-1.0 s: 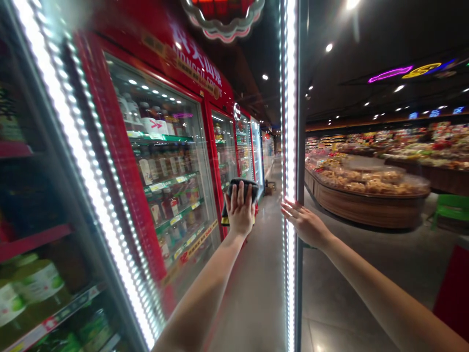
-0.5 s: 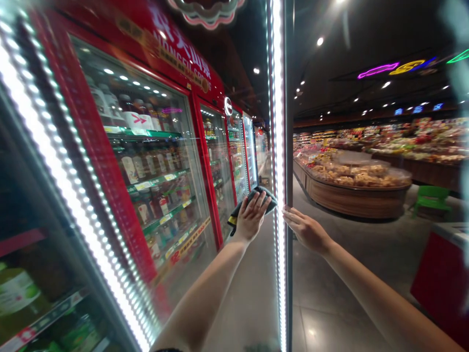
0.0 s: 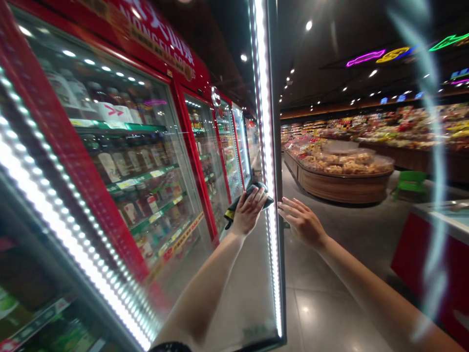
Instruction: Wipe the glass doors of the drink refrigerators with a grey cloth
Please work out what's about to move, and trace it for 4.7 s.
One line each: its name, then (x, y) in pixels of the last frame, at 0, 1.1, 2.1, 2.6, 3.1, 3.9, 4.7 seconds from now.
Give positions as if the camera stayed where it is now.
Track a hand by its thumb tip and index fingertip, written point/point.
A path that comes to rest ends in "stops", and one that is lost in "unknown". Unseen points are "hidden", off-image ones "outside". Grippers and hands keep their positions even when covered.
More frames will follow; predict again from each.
grey cloth with yellow underside: (250, 202) (248, 228) (215, 252) (197, 261) (167, 257) (123, 272) (81, 275)
left hand: (256, 209)/(266, 198) (253, 235)/(267, 227) (219, 259)/(231, 251) (199, 267)/(212, 260) (175, 265)/(177, 249) (134, 266)/(118, 260) (99, 266)/(76, 263)
right hand: (289, 217)/(274, 213) (280, 228)/(263, 221) (243, 241)/(228, 234) (238, 239)/(222, 230) (214, 241)/(197, 232) (197, 253)/(172, 248) (195, 257)/(170, 251)

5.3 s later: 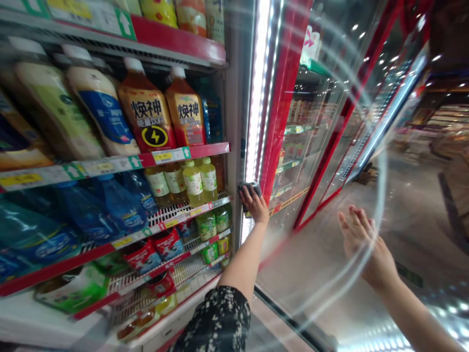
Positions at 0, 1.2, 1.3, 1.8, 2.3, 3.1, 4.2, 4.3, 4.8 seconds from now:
grey cloth with yellow underside: (251, 197) (259, 211) (260, 212) (271, 214) (285, 221) (316, 214) (372, 260) (381, 259) (438, 268)
right hand: (347, 236)/(342, 218) (344, 234)/(341, 215) (344, 233)/(341, 215) (345, 231)/(341, 214) (349, 228)/(339, 209) (377, 276)/(366, 250) (435, 335)/(434, 301) (438, 336)/(431, 302) outside

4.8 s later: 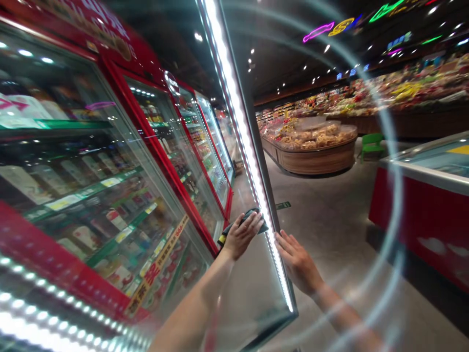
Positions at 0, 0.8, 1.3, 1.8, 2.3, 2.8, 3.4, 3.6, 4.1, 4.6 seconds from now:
grey cloth with yellow underside: (243, 226) (262, 247) (263, 250) (259, 254) (252, 259) (248, 276) (215, 284) (207, 302) (193, 317) (179, 326)
left hand: (249, 235)/(263, 227) (274, 247)/(284, 244) (271, 253)/(280, 245) (273, 260)/(277, 252) (264, 261)/(269, 254) (256, 273)/(260, 267) (229, 283)/(228, 277) (221, 293)/(215, 291) (205, 307)/(198, 308) (188, 319)/(182, 315)
right hand: (287, 254)/(271, 243) (299, 255)/(285, 242) (296, 258)/(285, 253) (295, 270)/(282, 267) (296, 280)/(281, 276) (277, 280)/(262, 276) (255, 295)/(241, 290) (248, 304)/(234, 299) (236, 312)/(219, 311) (222, 319)/(205, 318)

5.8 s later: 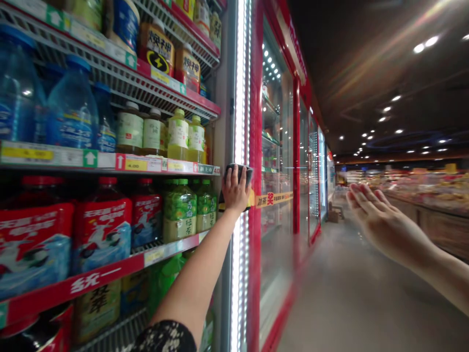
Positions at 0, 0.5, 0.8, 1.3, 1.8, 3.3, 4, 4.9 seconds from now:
grey cloth with yellow underside: (237, 182) (235, 192) (235, 186) (235, 221) (252, 224) (297, 212) (330, 186) (380, 240)
left hand: (248, 186)/(246, 170) (245, 195)/(244, 181) (247, 188)/(244, 174) (242, 224)/(241, 209) (262, 225)/(256, 209) (310, 218)/(310, 199) (345, 194)/(344, 172) (400, 257)/(432, 244)
right hand: (364, 212)/(346, 193) (364, 213)/(350, 197) (365, 215)/(350, 197) (359, 216)/(351, 196) (360, 214)/(353, 195) (367, 208)/(347, 190) (437, 238)/(417, 217) outside

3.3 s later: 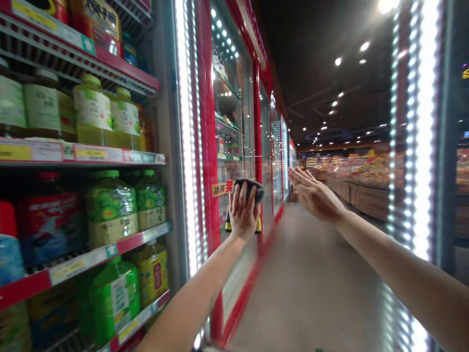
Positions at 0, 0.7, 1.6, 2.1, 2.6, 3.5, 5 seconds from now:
grey cloth with yellow underside: (245, 200) (272, 173) (309, 216) (333, 229) (357, 216) (382, 205) (352, 205)
left hand: (257, 204)/(257, 187) (285, 180)/(283, 160) (321, 228)/(338, 214) (350, 242)/(369, 233) (378, 228)/(400, 219) (397, 220)/(425, 210) (364, 225)/(384, 212)
right hand: (299, 191)/(285, 176) (340, 209)/(327, 195) (398, 219)/(377, 201) (411, 227)/(389, 218) (425, 231)/(398, 219) outside/(443, 226) (442, 257)/(413, 244)

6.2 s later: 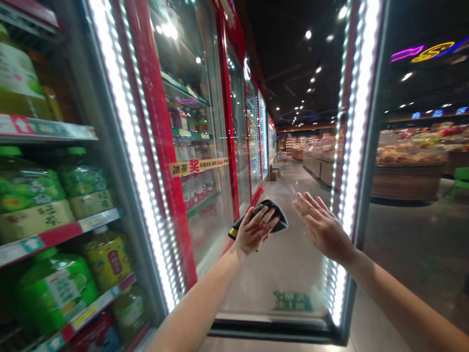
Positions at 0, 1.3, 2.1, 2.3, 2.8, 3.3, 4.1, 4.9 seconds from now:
grey cloth with yellow underside: (260, 220) (187, 237) (169, 241) (163, 249) (152, 243) (149, 220) (174, 259) (178, 236)
left hand: (265, 230)/(275, 218) (197, 235)/(188, 222) (176, 239)/(166, 225) (166, 252)/(168, 236) (164, 244)/(160, 230) (162, 225)/(156, 211) (184, 263)/(175, 250) (190, 238)/(179, 226)
right hand: (309, 220)/(293, 203) (261, 231)/(248, 215) (258, 227)/(248, 211) (257, 226)/(247, 210) (253, 227)/(247, 207) unknown

